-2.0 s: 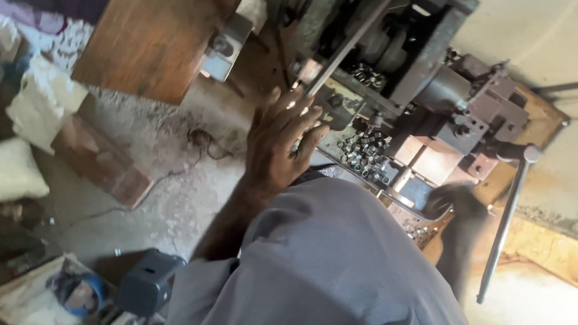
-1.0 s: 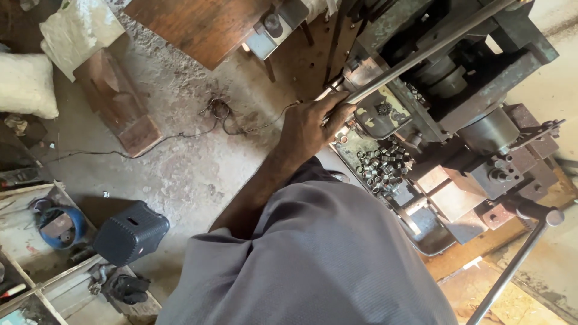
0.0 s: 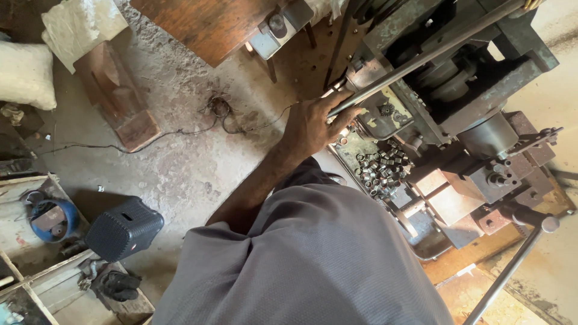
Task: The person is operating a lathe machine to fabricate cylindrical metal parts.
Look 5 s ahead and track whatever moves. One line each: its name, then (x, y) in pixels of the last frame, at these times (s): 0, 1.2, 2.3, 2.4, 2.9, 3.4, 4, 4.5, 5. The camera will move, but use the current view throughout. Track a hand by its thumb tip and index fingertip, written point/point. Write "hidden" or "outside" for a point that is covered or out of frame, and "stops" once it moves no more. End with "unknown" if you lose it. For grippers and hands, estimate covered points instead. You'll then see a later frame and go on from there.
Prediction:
long steel collet lever: (424, 58) (393, 53) (419, 23) (425, 19) (385, 16) (379, 17) (366, 13) stops
round metal handwheel: hidden (380, 214) (399, 219) (404, 218) (382, 223) (379, 225) (399, 220) (390, 221) (388, 222)
left hand: (357, 113)/(352, 97) (301, 41)/(308, 36) (317, 30)/outside (331, 23)/outside (305, 6)/outside (304, 19)/outside outside/(277, 3) outside/(274, 1) outside
right hand: (365, 197)/(366, 191) (360, 212)/(364, 206) (371, 195)/(358, 205) (378, 196)/(366, 202) (378, 237)/(370, 231) (354, 216)/(360, 206) (392, 225)/(375, 233) (396, 237)/(395, 233) (387, 237)/(378, 236)

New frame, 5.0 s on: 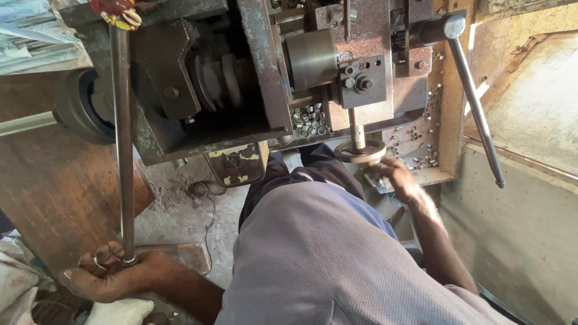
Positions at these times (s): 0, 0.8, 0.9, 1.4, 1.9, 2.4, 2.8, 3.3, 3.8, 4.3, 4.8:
long steel collet lever: (124, 143) (134, 141) (141, 140) (147, 139) (127, 140) (123, 140) (124, 142) (124, 141) (125, 142) (138, 143) (130, 141)
left hand: (75, 280)/(85, 258) (115, 260)/(94, 262) (133, 246)/(104, 264) (140, 248)/(112, 255) (94, 264)/(77, 267) (92, 265)/(75, 262) (99, 254)/(71, 267) (82, 278)/(84, 258) (105, 245)/(74, 269) (110, 252)/(80, 261) (118, 245)/(81, 264)
right hand: (372, 164)/(369, 166) (359, 158)/(360, 146) (367, 154)/(367, 143) (354, 153)/(352, 148) (356, 168)/(349, 166) (356, 163)/(350, 164) (397, 145)/(375, 162) (404, 141)/(381, 154) (402, 137)/(374, 146) (353, 152)/(352, 167) (344, 165)/(342, 161)

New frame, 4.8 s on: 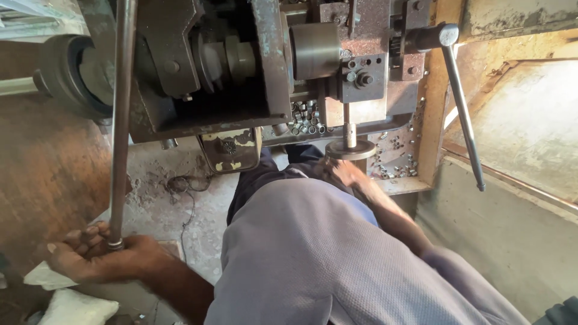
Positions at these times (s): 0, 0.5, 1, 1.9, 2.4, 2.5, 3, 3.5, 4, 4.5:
left hand: (99, 227)/(56, 245) (72, 241)/(41, 246) (77, 232)/(43, 247) (80, 239)/(42, 247) (75, 244)/(54, 237) (66, 255)/(51, 236) (62, 246)/(42, 242) (78, 235)/(43, 248) (75, 239)/(45, 244) (64, 253)/(46, 237)
right hand: (334, 165)/(332, 162) (336, 163)/(333, 164) (363, 152)/(350, 165) (386, 139)/(356, 151) (357, 153)/(349, 154) (357, 164)/(349, 166) (330, 164)/(327, 161) (337, 161)/(330, 168) (387, 144)/(364, 148) (385, 141)/(360, 148)

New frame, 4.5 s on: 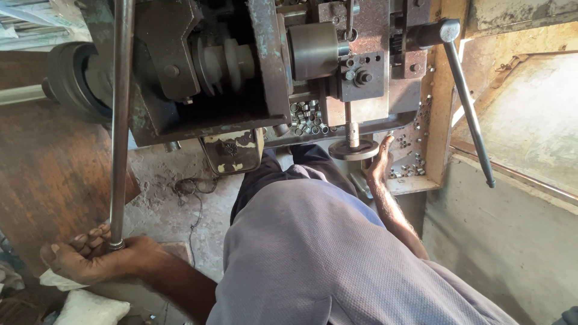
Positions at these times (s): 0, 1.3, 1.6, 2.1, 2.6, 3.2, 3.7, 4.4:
long steel collet lever: (120, 119) (122, 120) (121, 120) (122, 123) (123, 122) (123, 120) (133, 123) (125, 122)
left hand: (77, 253)/(60, 237) (91, 234)/(48, 251) (94, 231)/(55, 249) (91, 235)/(59, 248) (89, 244)/(67, 243) (93, 235)/(63, 243) (113, 242)/(86, 245) (72, 249)/(56, 240)
right hand: (392, 138)/(367, 145) (341, 163)/(338, 159) (355, 156)/(350, 149) (392, 141)/(367, 147) (394, 138)/(366, 147) (341, 156)/(334, 155) (344, 154)/(339, 149) (343, 159)/(342, 159)

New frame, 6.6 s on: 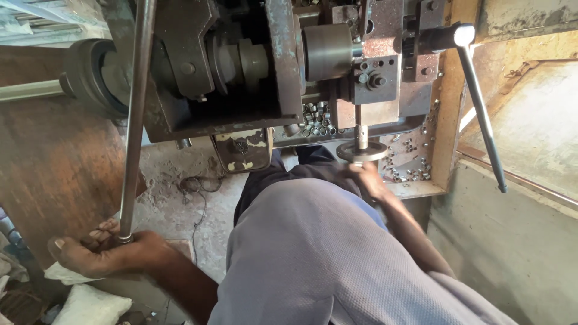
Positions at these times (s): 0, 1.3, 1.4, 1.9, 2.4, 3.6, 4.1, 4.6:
left hand: (86, 245)/(63, 233) (72, 245)/(55, 234) (74, 246)/(58, 232) (100, 233)/(81, 230) (86, 235)/(61, 234) (93, 231)/(70, 235) (70, 241)/(59, 226) (119, 225)/(91, 239)
right hand: (355, 164)/(352, 161) (401, 138)/(371, 145) (387, 143)/(365, 151) (364, 161)/(356, 163) (351, 162)/(347, 159) (401, 137)/(370, 140) (359, 154)/(355, 149) (354, 153)/(347, 146)

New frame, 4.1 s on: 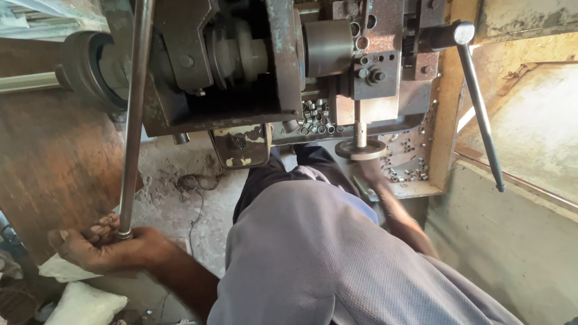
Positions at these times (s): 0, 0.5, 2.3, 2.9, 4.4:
long steel collet lever: (135, 111) (147, 111) (134, 111) (146, 116) (131, 113)
left hand: (69, 237)/(58, 222) (118, 222)/(90, 235) (69, 241)/(56, 223) (107, 243)/(90, 231) (90, 234)/(71, 232)
right hand: (359, 157)/(355, 151) (353, 155)/(346, 148) (343, 160)/(342, 166) (354, 158)/(351, 151) (399, 139)/(372, 147)

